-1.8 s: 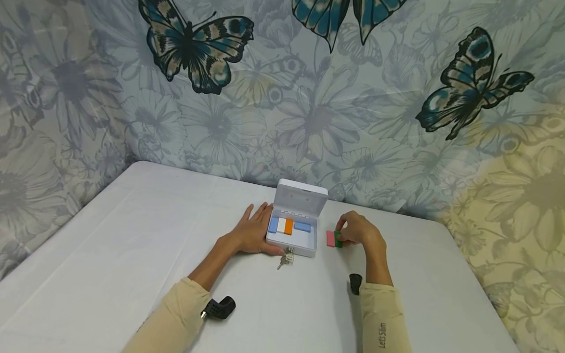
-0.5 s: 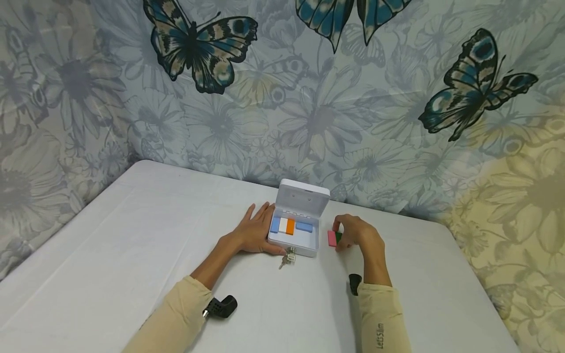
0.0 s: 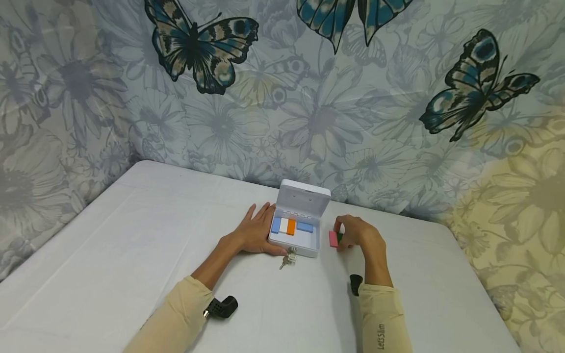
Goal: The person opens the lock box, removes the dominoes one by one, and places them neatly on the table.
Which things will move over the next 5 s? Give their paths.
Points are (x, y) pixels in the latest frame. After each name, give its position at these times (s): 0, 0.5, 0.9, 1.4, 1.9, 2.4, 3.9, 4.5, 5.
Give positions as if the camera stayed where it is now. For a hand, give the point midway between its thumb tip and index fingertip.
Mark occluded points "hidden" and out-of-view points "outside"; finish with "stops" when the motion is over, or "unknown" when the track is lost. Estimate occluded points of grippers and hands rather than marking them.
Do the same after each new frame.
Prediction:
light blue domino: (305, 227) (305, 227) (305, 227) (305, 227) (305, 227) (300, 229) (300, 229) (293, 230) (298, 225)
right hand: (346, 244) (349, 241) (340, 232) (319, 227) (312, 233) (308, 231) (306, 234) (298, 231) (306, 225)

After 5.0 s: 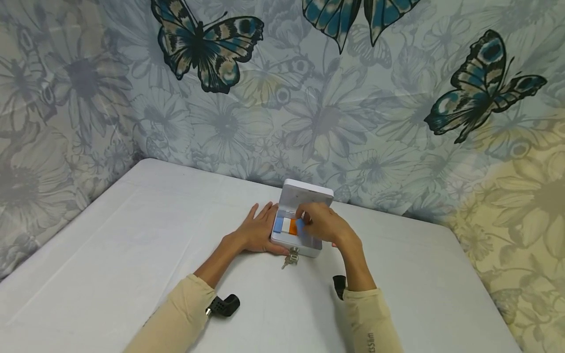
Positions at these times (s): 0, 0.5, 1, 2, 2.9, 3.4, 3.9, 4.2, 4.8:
light blue domino: (301, 226) (321, 222) (353, 231) (352, 242) stops
right hand: (309, 225) (330, 221) (361, 231) (362, 242) (363, 240) (362, 238) (358, 229) (342, 219) (305, 224)

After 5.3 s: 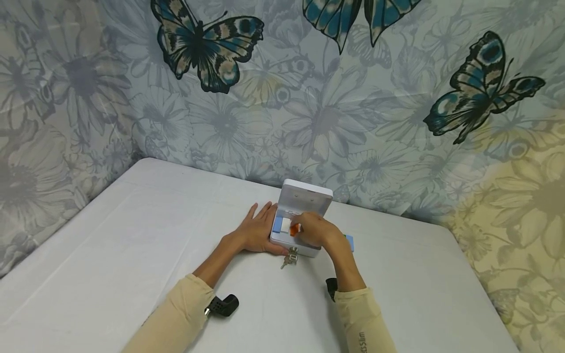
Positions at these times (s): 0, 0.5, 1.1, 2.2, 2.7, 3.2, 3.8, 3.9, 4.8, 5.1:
orange domino: (294, 229) (295, 227) (299, 229) (338, 225) (364, 242) (360, 244) stops
right hand: (303, 235) (305, 233) (307, 232) (345, 223) (372, 240) (370, 241) (368, 242) (368, 242) (368, 239) (365, 233)

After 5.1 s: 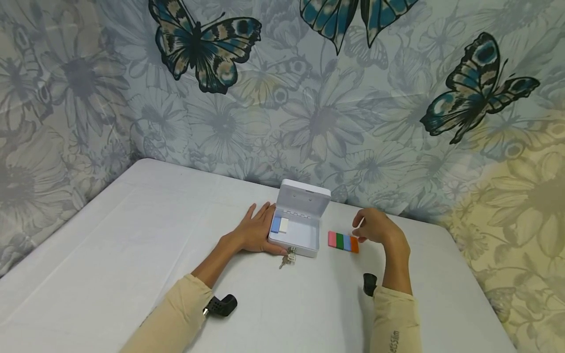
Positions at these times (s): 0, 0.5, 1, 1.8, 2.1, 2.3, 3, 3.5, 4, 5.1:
white domino: (283, 226) (283, 226) (283, 226) (288, 226) (286, 226) (288, 226) (294, 222) (310, 222) (339, 223) (366, 239)
right hand: (363, 233) (330, 229) (300, 221) (295, 229) (295, 232) (296, 236) (303, 223) (318, 217) (340, 219) (378, 236)

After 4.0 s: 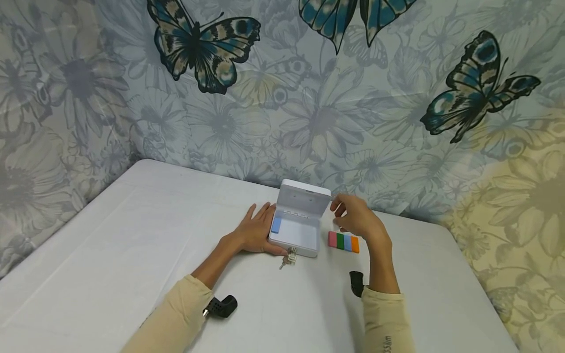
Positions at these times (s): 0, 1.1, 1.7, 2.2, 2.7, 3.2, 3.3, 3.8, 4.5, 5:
white domino: (339, 223) (366, 239) (364, 246) stops
right hand: (340, 219) (378, 236) (375, 244) (373, 243) (373, 239) (357, 230) (349, 229) (325, 225) (294, 226) (287, 234)

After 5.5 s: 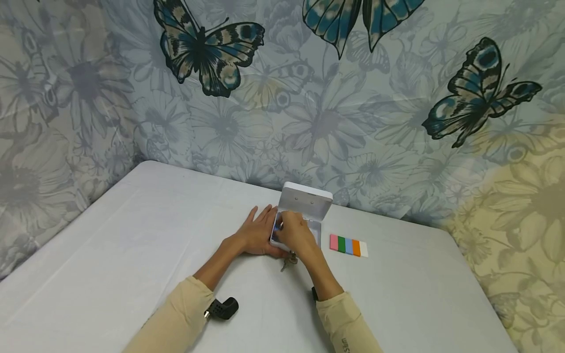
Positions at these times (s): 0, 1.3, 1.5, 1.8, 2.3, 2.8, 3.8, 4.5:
light blue domino: (279, 225) (281, 221) (282, 220) (284, 219) (293, 222) (307, 223) (358, 225) (376, 245)
right hand: (285, 232) (287, 223) (289, 221) (291, 219) (301, 220) (314, 219) (366, 222) (386, 242)

